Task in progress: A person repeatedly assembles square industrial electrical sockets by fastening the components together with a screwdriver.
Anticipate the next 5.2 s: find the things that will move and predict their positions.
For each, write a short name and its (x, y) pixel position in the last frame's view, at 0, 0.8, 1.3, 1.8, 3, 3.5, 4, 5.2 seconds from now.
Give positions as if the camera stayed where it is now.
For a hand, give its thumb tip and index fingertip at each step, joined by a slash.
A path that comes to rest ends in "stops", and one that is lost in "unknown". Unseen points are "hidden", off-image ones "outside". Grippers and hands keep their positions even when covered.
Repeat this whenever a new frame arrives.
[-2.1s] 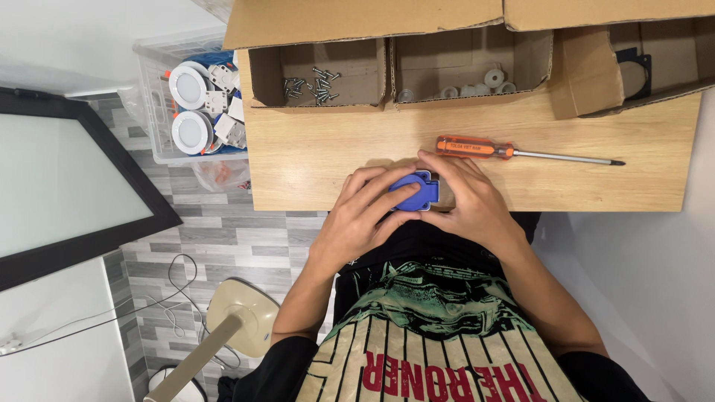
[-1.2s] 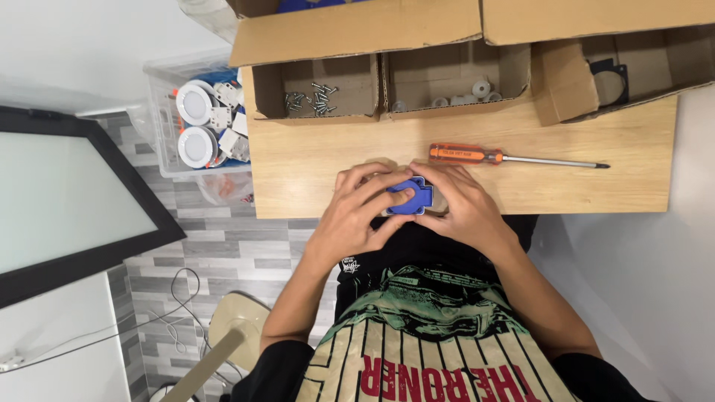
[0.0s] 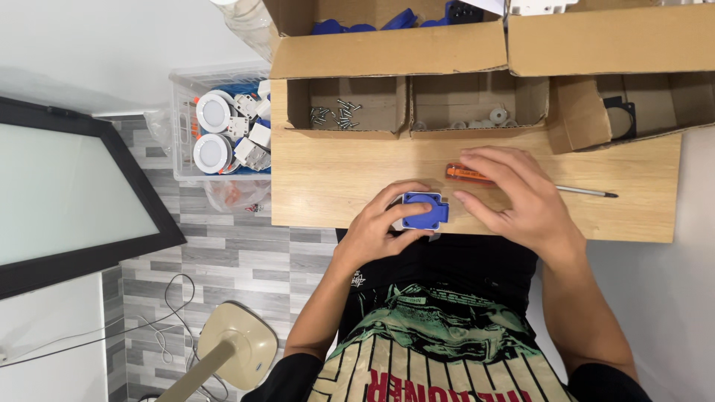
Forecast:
orange-handled screwdriver: (492, 178) (492, 178) (492, 178) (492, 178) (500, 181) (514, 205) hidden (518, 219)
small metal screw: hidden hidden hidden hidden (342, 127) (360, 159) (376, 188) (390, 202)
left hand: (438, 241)/(437, 212) (326, 101)/(340, 105) (330, 102)/(334, 103) (340, 124)/(352, 111) (338, 134)/(348, 129) (336, 109)/(355, 101) (377, 201)/(376, 192) (389, 213)/(390, 207)
right hand: (461, 196)/(465, 166) (476, 178)/(484, 163) (467, 182)/(478, 163) (467, 182)/(476, 165) (475, 187)/(481, 173) (495, 198)/(505, 189) unknown

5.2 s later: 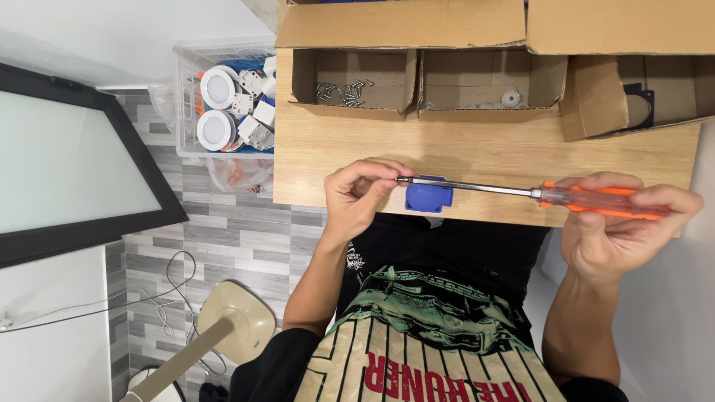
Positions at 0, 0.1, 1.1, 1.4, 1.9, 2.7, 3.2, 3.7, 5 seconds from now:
orange-handled screwdriver: (538, 193) (538, 194) (523, 163) (489, 168) (490, 164) (485, 165) (483, 170) (488, 175) (489, 179)
small metal screw: (399, 179) (399, 181) (462, 179) stops
left hand: (397, 190)/(399, 184) (398, 190)/(399, 185) (451, 221)/(444, 178) stops
right hand: (585, 217)/(645, 205) (584, 216)/(645, 202) (552, 179)/(641, 100) (511, 186)/(496, 134) (505, 191)/(484, 122) (485, 188)/(491, 123) (502, 192)/(484, 145) (515, 198)/(487, 148) (546, 200)/(484, 161)

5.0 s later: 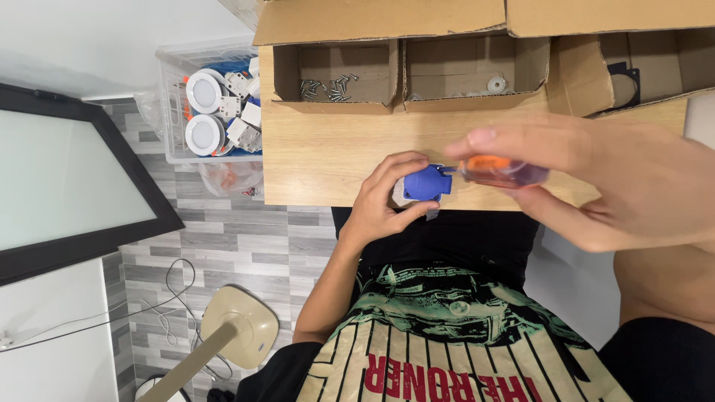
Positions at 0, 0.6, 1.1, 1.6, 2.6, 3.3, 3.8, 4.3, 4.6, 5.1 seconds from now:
orange-handled screwdriver: (469, 169) (466, 166) (466, 173) (467, 178) (476, 196) (455, 184) (458, 168) (410, 72) (390, 62) (443, 79)
small metal screw: hidden hidden hidden hidden hidden hidden hidden hidden (326, 58) (332, 74)
right hand: (526, 187)/(462, 151) (512, 188)/(472, 138) (450, 209)/(461, 152) (473, 211)/(467, 162) (490, 189)/(440, 182) (436, 201)/(453, 161) (456, 207)/(485, 160) (441, 97)/(469, 78) (419, 89)/(442, 66) (490, 93)/(562, 72)

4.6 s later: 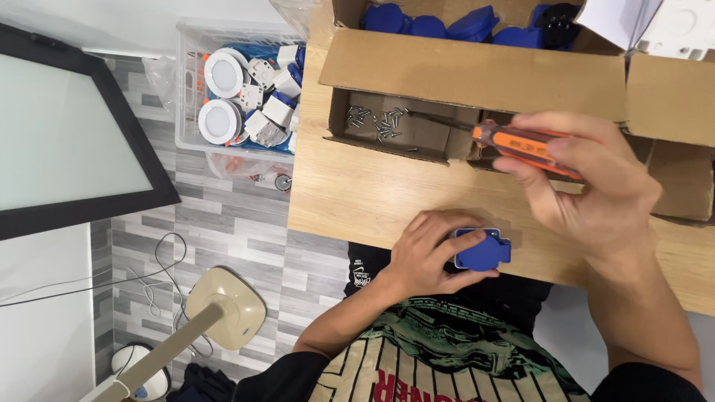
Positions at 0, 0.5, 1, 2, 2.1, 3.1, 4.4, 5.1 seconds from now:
square socket with blue lid: (480, 249) (481, 262) (478, 284) (478, 284) (478, 284) (478, 284) (477, 265) (477, 264)
orange-handled screwdriver: (480, 132) (557, 186) (589, 341) (543, 346) (539, 337) outside (567, 399) (550, 387)
small metal screw: (404, 112) (429, 158) (422, 292) (425, 303) (424, 301) outside (502, 399) (501, 385)
left hand: (501, 280)/(484, 239) (497, 290)/(480, 239) (415, 295)/(409, 264) (421, 316)/(425, 317) (421, 315)/(424, 316) (467, 323)/(465, 296) (468, 289)/(498, 262) (469, 288)/(498, 262)
right hand: (506, 167)/(547, 158) (609, 212)/outside (668, 397)/outside (598, 380)/(658, 382) (591, 370)/(648, 372) outside (602, 398)/outside (575, 394)/outside

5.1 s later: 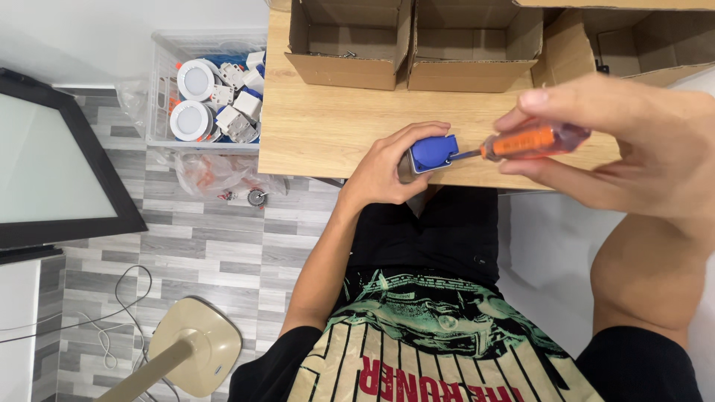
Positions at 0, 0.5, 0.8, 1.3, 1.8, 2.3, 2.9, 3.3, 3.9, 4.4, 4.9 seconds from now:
right hand: (513, 171)/(530, 100) (528, 168)/(524, 105) (482, 177)/(525, 99) (503, 173)/(526, 106) (514, 160)/(515, 114) (476, 185)/(510, 116) (484, 165)/(525, 105) (510, 162)/(526, 102) (524, 164)/(517, 116) (468, 172)/(511, 112) (490, 159)/(507, 119)

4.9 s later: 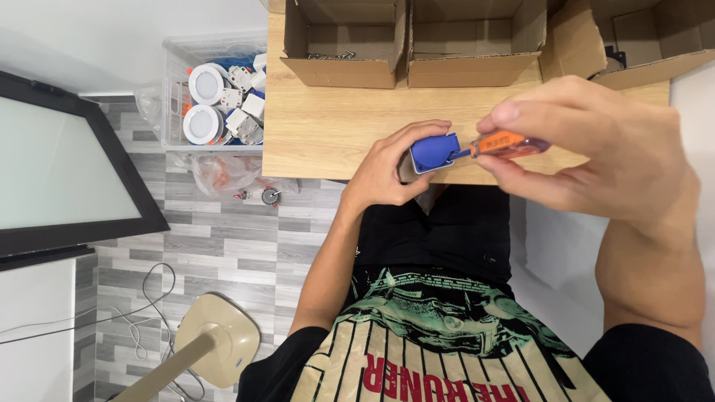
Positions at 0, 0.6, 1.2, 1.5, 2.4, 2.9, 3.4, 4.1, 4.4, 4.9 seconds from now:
square socket with blue lid: (433, 153) (434, 152) (434, 152) (433, 155) (431, 139) (435, 136) (437, 131) (438, 130) (438, 134) (430, 139)
orange-handled screwdriver: (476, 148) (479, 144) (474, 144) (474, 149) (475, 124) (497, 151) (473, 53) (402, 32) (433, 20) (535, 115)
small metal screw: (450, 159) (450, 156) (449, 156) (449, 157) (444, 124) hidden hidden hidden hidden hidden
small metal screw: hidden hidden hidden hidden hidden hidden hidden (337, 28) (341, 11) (392, 77)
left hand: (430, 179)/(447, 136) (430, 180)/(449, 136) (431, 178)/(447, 136) (434, 179)/(445, 137) (449, 161)/(436, 121) (454, 157)/(435, 115) (450, 151)/(437, 115) (455, 152)/(437, 109) (455, 156)/(440, 116) (415, 163)/(388, 121)
right hand: (483, 160)/(496, 118) (509, 157)/(499, 108) (499, 163)/(503, 100) (505, 162)/(507, 117) (474, 151)/(527, 119) (593, 150)/(534, 149) (519, 60)/(496, 48) (430, 48)/(442, 38) (477, 39)/(539, 6) (598, 140)/(673, 141)

